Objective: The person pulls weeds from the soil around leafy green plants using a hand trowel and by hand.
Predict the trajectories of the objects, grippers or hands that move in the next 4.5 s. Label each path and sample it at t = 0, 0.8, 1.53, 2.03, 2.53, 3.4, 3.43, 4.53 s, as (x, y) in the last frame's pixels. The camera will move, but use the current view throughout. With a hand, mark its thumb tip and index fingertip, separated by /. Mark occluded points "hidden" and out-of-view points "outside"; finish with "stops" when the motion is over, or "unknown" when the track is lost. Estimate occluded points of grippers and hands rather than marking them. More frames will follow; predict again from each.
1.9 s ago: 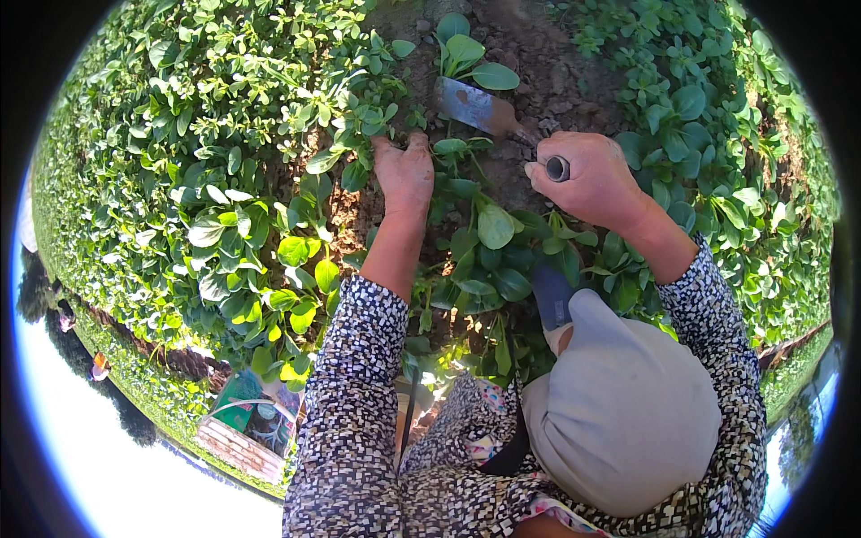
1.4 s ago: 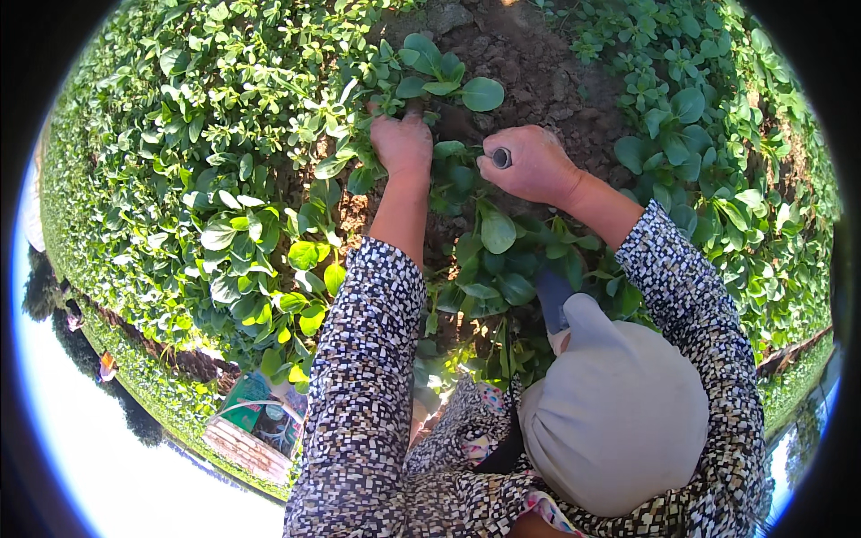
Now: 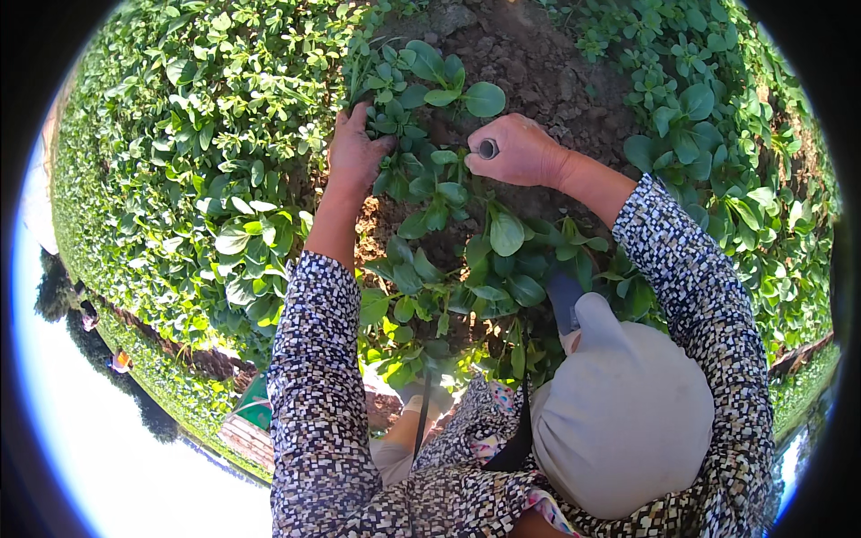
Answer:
metal hand trowel: (464, 139) (486, 161) (478, 178) (491, 170) (490, 167) (359, 155) (359, 154) (400, 131)
large bunch of weeds with grass blades: (369, 91) (395, 113) (384, 118) (375, 112) (332, 101) (302, 134) (304, 132) (299, 127)
left hand: (386, 139)/(371, 103) (390, 132)/(390, 116) (384, 157)/(386, 158) (386, 150)/(382, 145) (342, 121)/(343, 113) (329, 148)/(307, 140) (326, 146)/(311, 140) (307, 133)/(305, 137)
right hand: (474, 158)/(500, 155) (519, 189)/(542, 182) (492, 208)/(506, 207) (510, 201)/(531, 197) (513, 200)/(540, 201) (386, 171)/(402, 168) (381, 171)/(395, 168) (428, 159)/(451, 156)

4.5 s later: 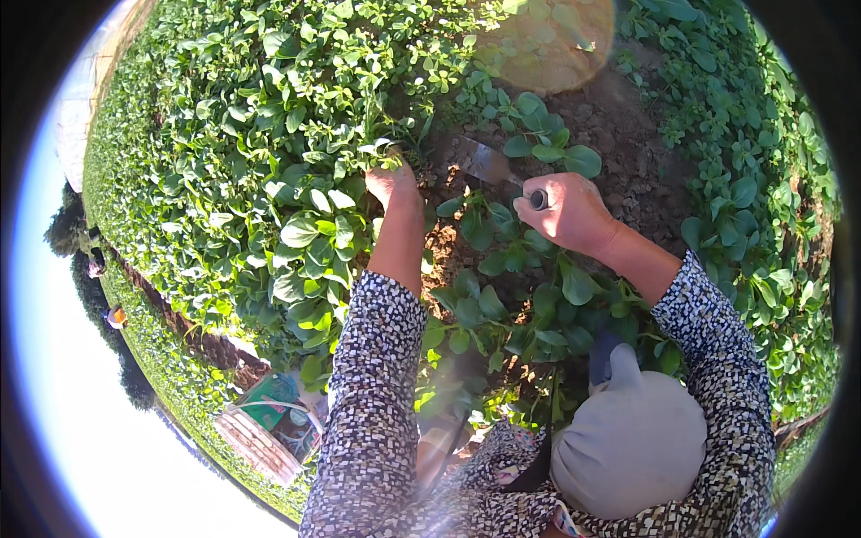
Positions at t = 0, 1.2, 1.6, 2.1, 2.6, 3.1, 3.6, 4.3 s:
metal hand trowel: (502, 172) (455, 151) (550, 183) (530, 185) (537, 189) (560, 183) (602, 122) (601, 107)
large bunch of weeds with grass blades: (382, 140) (376, 154) (466, 94) (454, 76) (404, 115) (527, 108) (500, 58) (522, 42)
left hand: (390, 148)/(385, 151) (370, 128)/(388, 117) (485, 124)/(466, 100) (471, 98)/(432, 97) (418, 109)/(421, 110) (519, 121)/(508, 97) (516, 76)/(500, 63) (539, 58)/(525, 42)
right hand: (523, 205)/(541, 206) (459, 175)/(473, 176) (560, 221)/(572, 230) (531, 205)/(543, 212) (543, 227)/(561, 236) (558, 214)/(575, 227) (611, 160)/(623, 174) (607, 143)/(619, 158)

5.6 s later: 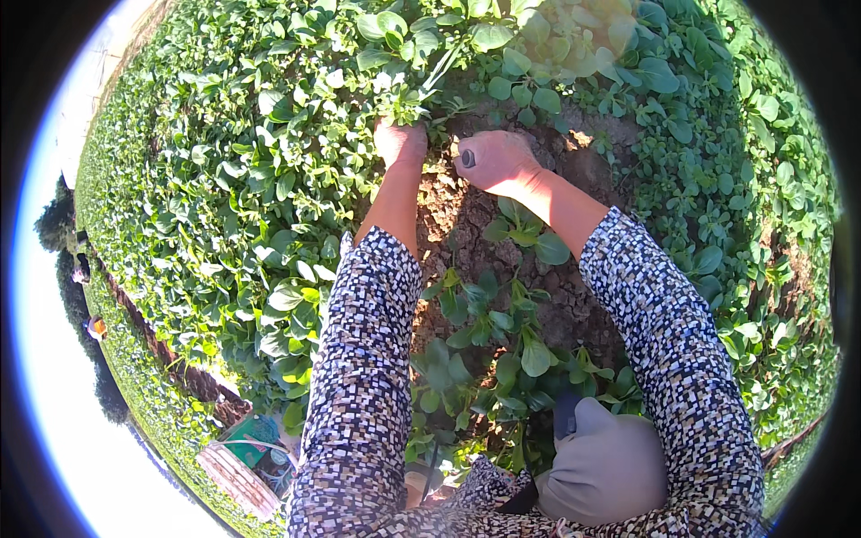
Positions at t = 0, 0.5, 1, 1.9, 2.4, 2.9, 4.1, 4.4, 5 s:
metal hand trowel: (456, 148) (442, 145) (458, 178) (438, 207) (419, 189) (411, 180) (391, 185) (457, 199) (391, 215)
large bunch of weeds with grass blades: (406, 102) (379, 124) (398, 176) (346, 157) (347, 148) (338, 148) (331, 174) (423, 244) (359, 223)
left hand: (418, 119)/(404, 112) (387, 128)/(392, 125) (406, 186)/(391, 169) (337, 164)/(330, 157) (346, 158)/(318, 132) (320, 158)/(319, 163) (329, 196)/(326, 190) (422, 268)/(427, 241) (350, 244)/(345, 230)
right hand: (456, 159)/(473, 159) (454, 156)/(460, 154) (460, 192)/(479, 192) (446, 222)/(453, 225) (430, 216)/(438, 215) (427, 201)/(430, 205) (396, 206)/(401, 204) (477, 222)/(489, 221) (403, 231)/(410, 227)

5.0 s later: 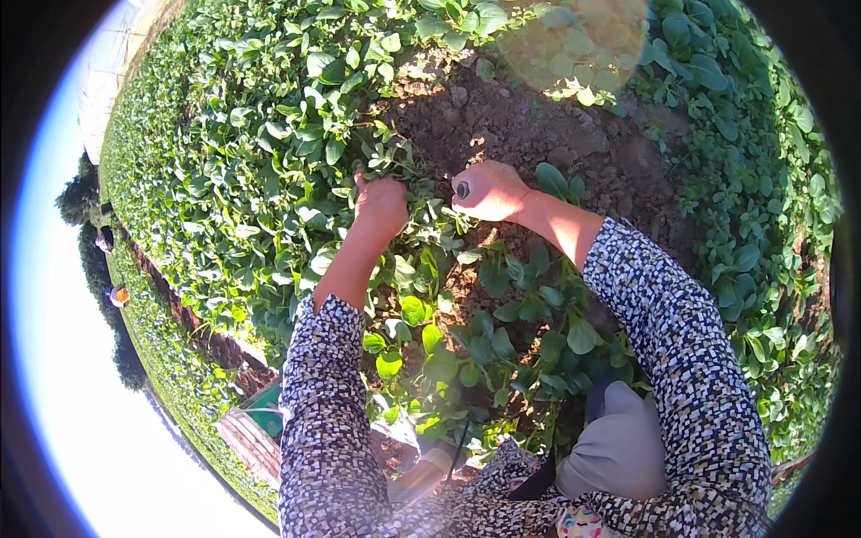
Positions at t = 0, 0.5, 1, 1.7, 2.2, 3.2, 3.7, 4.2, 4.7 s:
metal hand trowel: (448, 182) (405, 173) (512, 182) (520, 192) (510, 202) (450, 215) (480, 224) (487, 205) (555, 217)
large bunch of weeds with grass blades: (412, 188) (373, 138) (459, 204) (204, 442) hidden hidden hidden hidden hidden
small bunch of weeds with roots: hidden hidden hidden hidden hidden hidden (389, 207) (374, 197) (460, 218)
left hand: (401, 209)/(396, 194) (368, 145)/(356, 124) (456, 229)/(450, 210) (213, 444)/(210, 442) (255, 333)/(243, 317) (394, 187)/(393, 180) (392, 218)/(389, 213) (340, 192)/(346, 188) (470, 249)/(461, 235)
right hand: (460, 198)/(467, 195) (414, 181)/(419, 181) (525, 207)/(539, 207) (528, 212)/(536, 209) (530, 221)/(544, 229) (456, 229)/(459, 226) (496, 251)/(502, 247) (503, 213)/(517, 220) (579, 251)/(602, 257)

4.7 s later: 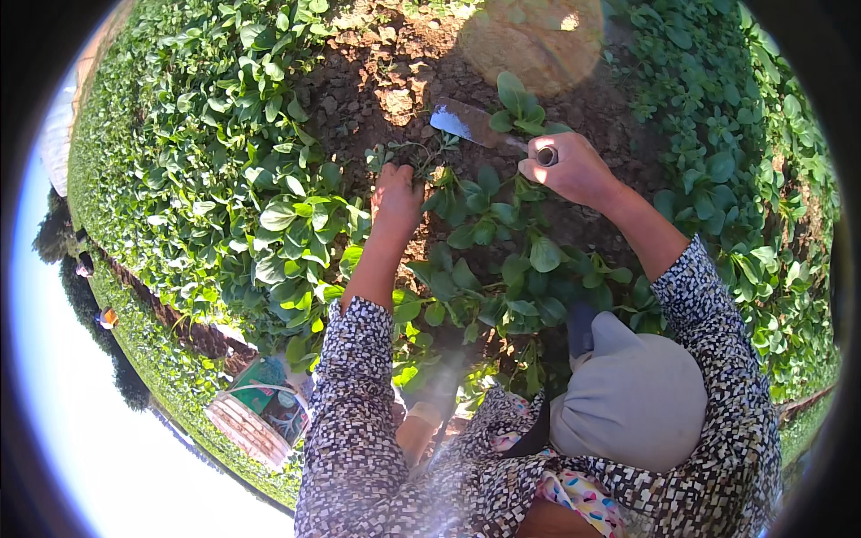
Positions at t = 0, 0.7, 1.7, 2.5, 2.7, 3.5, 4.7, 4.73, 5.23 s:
metal hand trowel: (495, 134) (479, 142) (593, 185) (653, 175) (649, 167) (654, 259) (662, 263) (662, 265) (672, 255)
small bunch of weeds with roots: (404, 157) (344, 109) (370, 90) (595, 61) (590, 55) (561, 114) (580, 133) (574, 137) (671, 181)
left hand: (418, 187)/(407, 174) (350, 121)/(341, 118) (365, 81)/(379, 83) (639, 112)/(615, 70) (635, 98)/(619, 68) (579, 120)/(580, 118) (596, 149)/(598, 139) (593, 150)/(596, 141) (655, 197)/(653, 171)
right hand: (526, 166)/(554, 170) (514, 180)/(532, 183) (604, 239)/(612, 249) (647, 188)/(653, 201) (642, 208)/(649, 221) (650, 297)/(649, 314) (661, 299)/(664, 308) (662, 299)/(665, 309) (667, 280)/(667, 291)

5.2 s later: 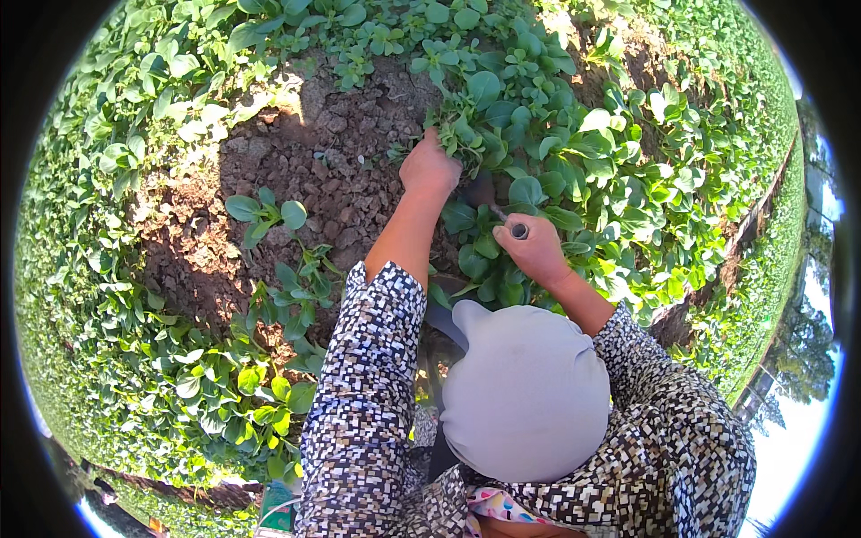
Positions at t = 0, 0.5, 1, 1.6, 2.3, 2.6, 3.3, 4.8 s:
metal hand trowel: (490, 203) (477, 191) (424, 208) (474, 215) (529, 142) (502, 180) (517, 145) (468, 135)
small bunch of weeds with roots: (455, 134) (390, 149) (203, 462) hidden hidden hidden hidden hidden
left hand: (448, 162)/(433, 140) (405, 165)/(397, 154) (228, 471)/(211, 467) outside (339, 337)/(335, 319) (443, 147)/(447, 106) (448, 154)/(433, 149) (422, 130)/(412, 109)
right hand: (498, 230)/(510, 238) (491, 231)/(504, 234) (486, 213)/(501, 216) (502, 251)/(512, 251) (532, 185)/(540, 189) (515, 232)/(528, 234) (538, 186)/(549, 188) (493, 165)/(507, 168)

